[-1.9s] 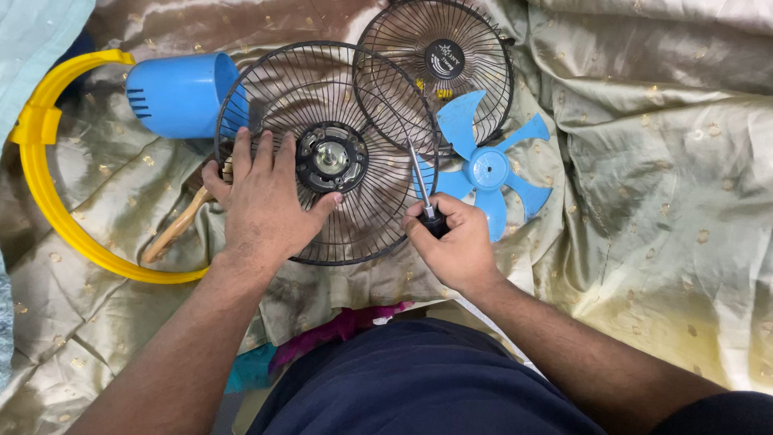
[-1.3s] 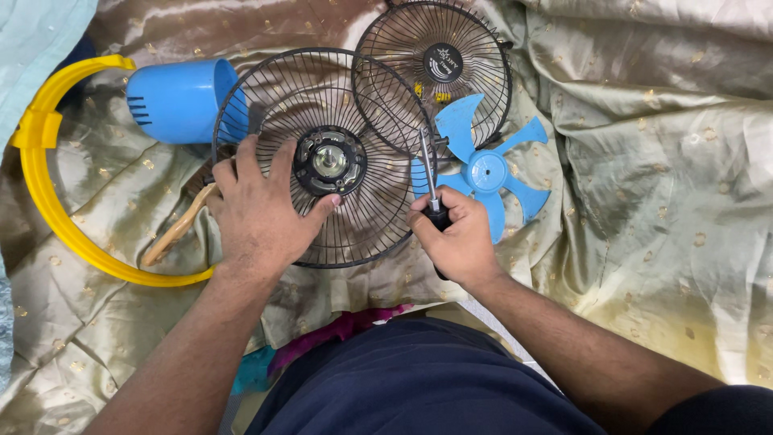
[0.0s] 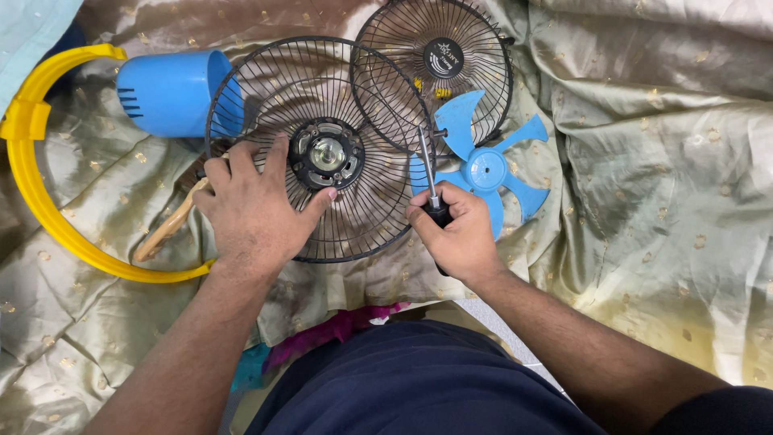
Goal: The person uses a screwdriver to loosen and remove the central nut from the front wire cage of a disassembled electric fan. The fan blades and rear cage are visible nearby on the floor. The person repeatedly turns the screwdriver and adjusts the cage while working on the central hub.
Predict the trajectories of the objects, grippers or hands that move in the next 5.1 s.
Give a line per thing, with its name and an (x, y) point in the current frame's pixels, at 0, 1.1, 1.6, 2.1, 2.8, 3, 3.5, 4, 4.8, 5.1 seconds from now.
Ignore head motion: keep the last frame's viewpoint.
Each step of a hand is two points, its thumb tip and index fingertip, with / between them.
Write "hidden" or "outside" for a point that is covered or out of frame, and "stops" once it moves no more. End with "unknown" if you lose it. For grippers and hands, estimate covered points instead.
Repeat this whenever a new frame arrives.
large black wire fan cage with open hub: (324, 152) (322, 148) (318, 146) (322, 145) (321, 147) (324, 149) (331, 152) (333, 151) (322, 128) (328, 133)
black-handled screwdriver: (434, 199) (433, 195) (431, 189) (431, 193) (452, 168) (456, 170) (466, 166) (463, 169) (465, 169) (456, 178)
left hand: (328, 201)/(275, 142) (321, 196)/(274, 144) (317, 192)/(272, 145) (243, 178)/(186, 137) (221, 164)/(199, 140) (223, 168)/(204, 143) (241, 187)/(217, 170) (241, 180)/(217, 162) (293, 214)/(251, 190) (275, 207)/(264, 210)
right hand: (411, 212)/(413, 208) (408, 206)/(410, 204) (406, 198)/(409, 198) (405, 203)/(408, 203) (426, 170)/(426, 172) (429, 171)/(431, 174) (438, 165)/(439, 165) (437, 169)/(437, 172) (441, 169)/(442, 165) (430, 181)/(431, 178)

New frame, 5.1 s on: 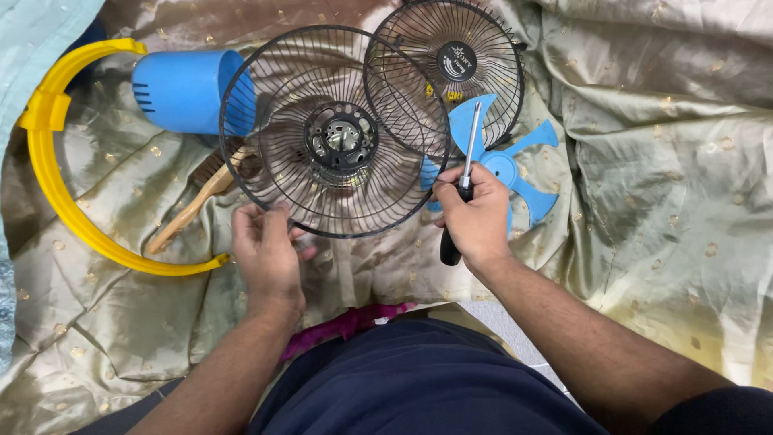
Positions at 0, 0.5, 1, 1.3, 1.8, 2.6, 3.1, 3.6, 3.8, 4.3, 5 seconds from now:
large black wire fan cage with open hub: (339, 134) (337, 138) (337, 148) (337, 149) (333, 150) (332, 149) (332, 149) (334, 152) (335, 152) (327, 127) (358, 111)
black-handled screwdriver: (465, 181) (465, 179) (471, 181) (470, 183) (461, 191) (460, 190) (459, 191) (466, 186) (471, 186) (494, 168) (484, 160)
left hand: (285, 206)/(274, 209) (251, 168)/(234, 138) (257, 205)/(246, 160) (255, 193)/(254, 154) (246, 186)/(247, 152) (247, 185)/(242, 149) (248, 183)/(242, 149) (255, 173)/(242, 158) (255, 175)/(241, 161) (221, 155)/(225, 147) (241, 160)/(231, 142)
right hand: (439, 184)/(440, 181) (440, 179)/(440, 178) (447, 180)/(446, 179) (444, 182)/(444, 181) (436, 189)/(436, 191) (434, 189)/(435, 189) (434, 189)/(435, 189) (440, 183)/(441, 183) (442, 183)/(445, 181) (469, 163)/(468, 155) (462, 159)/(454, 160)

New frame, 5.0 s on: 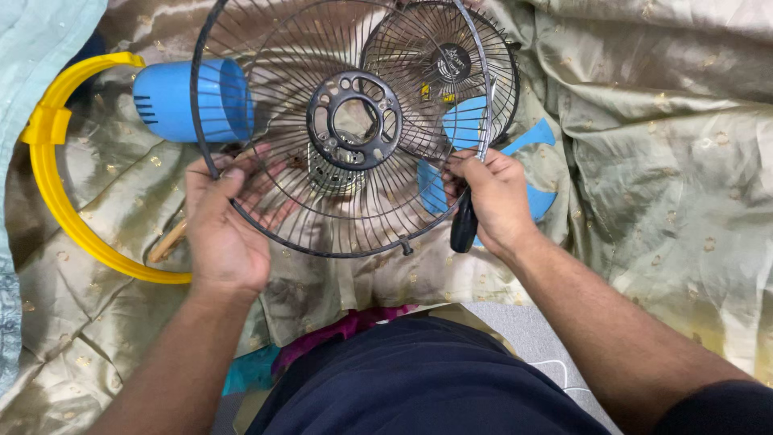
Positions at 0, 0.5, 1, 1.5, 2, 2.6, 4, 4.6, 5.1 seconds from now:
large black wire fan cage with open hub: (351, 118) (333, 161) (340, 162) (337, 163) (336, 165) (336, 158) (330, 173) (370, 162) (426, 109)
black-handled screwdriver: (478, 163) (453, 166) (453, 175) (448, 175) (446, 173) (447, 173) (449, 102) (483, 122) (516, 166)
left hand: (237, 169)/(226, 152) (248, 149)/(222, 141) (285, 159)/(232, 121) (283, 164)/(225, 127) (281, 175)/(248, 112) (338, 202)/(296, 144) (218, 159)/(230, 152) (190, 168)/(253, 156) (360, 191)/(317, 129)
right hand: (457, 163)/(449, 164) (434, 159)/(433, 169) (423, 171)/(428, 177) (418, 170)/(423, 179) (416, 169)/(421, 176) (419, 165)/(422, 170) (409, 91)/(425, 115) (457, 118)/(459, 122) (512, 129)/(499, 144)

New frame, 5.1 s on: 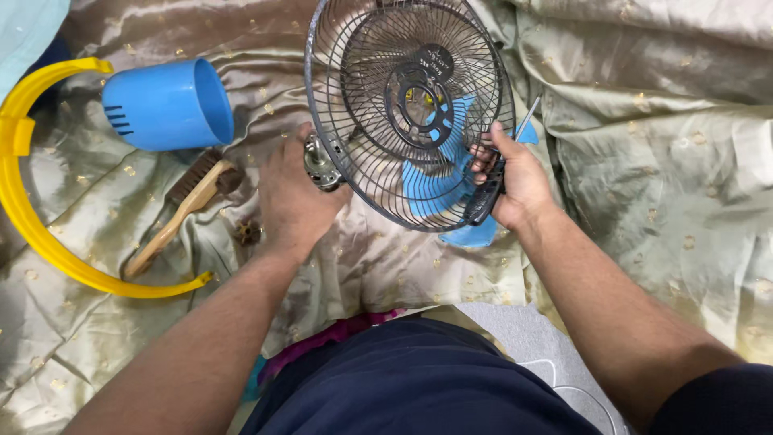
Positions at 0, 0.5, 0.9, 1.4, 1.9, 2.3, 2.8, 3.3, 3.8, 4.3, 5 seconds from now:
large black wire fan cage with open hub: (413, 106) (428, 95) (406, 92) (302, 115) (286, 117) (290, 113) (294, 106) (285, 98) (278, 100) (266, 106) (272, 104)
black-handled screwdriver: (504, 161) (504, 165) (496, 161) (462, 141) (450, 140) (450, 151) (447, 159) (434, 166) (432, 169) (432, 164) (428, 168)
round metal fan motor: (327, 158) (270, 121) (254, 119) (291, 112) (287, 117) (291, 115) (290, 112) (291, 112) (285, 109) stops
left hand: (349, 189)/(304, 128) (200, 113)/(283, 100) (175, 109)/(276, 93) (220, 101)/(310, 87) (223, 99)/(308, 79) (228, 99)/(303, 76) (225, 101)/(300, 80) (228, 110)/(301, 87) (210, 115)/(288, 87) (214, 114)/(293, 81) (214, 115)/(292, 88)
right hand: (499, 124)/(487, 139) (501, 128)/(489, 144) (490, 124)/(476, 142) (436, 107)/(433, 123) (424, 108)/(419, 120) (426, 114)/(421, 126) (428, 122)/(419, 133) (418, 125)/(412, 136) (415, 128)/(410, 141) stops

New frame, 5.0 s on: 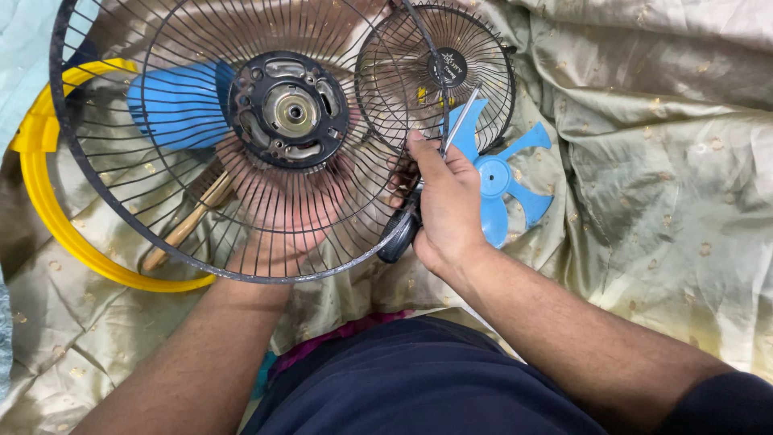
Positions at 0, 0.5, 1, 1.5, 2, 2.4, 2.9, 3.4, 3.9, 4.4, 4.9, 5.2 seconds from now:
large black wire fan cage with open hub: (279, 109) (279, 110) (281, 112) (355, 100) (330, 154) (332, 160) (331, 173) (329, 170) (330, 169) (328, 167) stops
black-handled screwdriver: (432, 174) (431, 174) (433, 175) (479, 175) (446, 198) (441, 202) (438, 198) (433, 184) (431, 197) (430, 197) (428, 188) (428, 187)
round metal fan motor: (291, 117) (290, 117) (292, 118) (293, 125) (332, 156) (331, 173) stops
left hand: (222, 119)/(298, 93) (231, 117)/(302, 98) (239, 115)/(305, 100) (264, 104)/(299, 98) (362, 197)/(327, 131) (299, 179)/(279, 145) (256, 152)/(242, 121) (330, 209)/(304, 149) (332, 211)/(311, 153) (334, 214)/(315, 143) (337, 215)/(292, 138) (338, 215)/(286, 139)
right hand: (416, 133)/(411, 144) (415, 134)/(408, 144) (418, 133)/(410, 144) (471, 134)/(464, 148) (431, 164)/(425, 174) (425, 176)/(422, 186) (419, 175)/(418, 186) (414, 165)/(411, 171) (408, 179)/(407, 187) (404, 182)/(408, 190) (400, 175)/(402, 180) (401, 175)/(403, 182)

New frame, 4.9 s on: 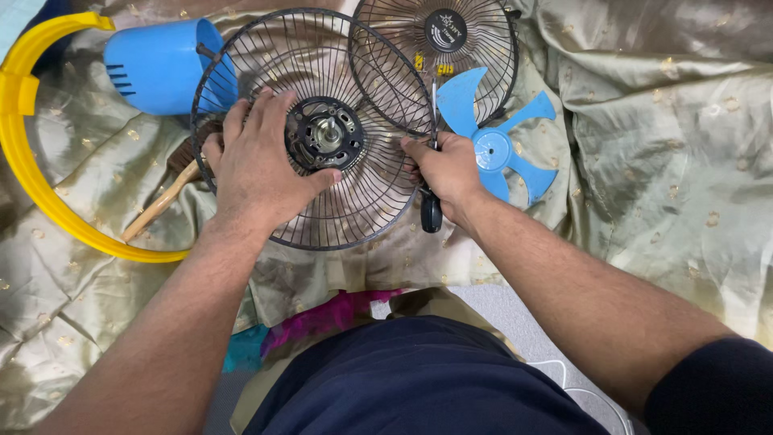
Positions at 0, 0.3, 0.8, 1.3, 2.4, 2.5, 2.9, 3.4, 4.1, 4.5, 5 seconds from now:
black-handled screwdriver: (432, 156) (433, 155) (441, 137) (453, 135) (472, 106) (472, 106) (467, 105) (461, 112) (467, 132) stops
left hand: (335, 183)/(286, 97) (336, 183)/(280, 98) (225, 100)/(178, 39) (205, 125)/(195, 102) (216, 142)/(200, 117) (217, 143)/(199, 118) (212, 146)/(193, 123) (207, 145)/(189, 121) (210, 132)/(199, 108) (211, 121)/(202, 98) (216, 114)/(200, 87)
right hand: (403, 141)/(405, 146) (404, 141)/(406, 149) (411, 122)/(417, 135) (423, 117)/(429, 126) (432, 96)/(444, 110) (432, 96)/(444, 110) (428, 98)/(438, 111) (424, 103)/(432, 116) (432, 122)/(439, 135) stops

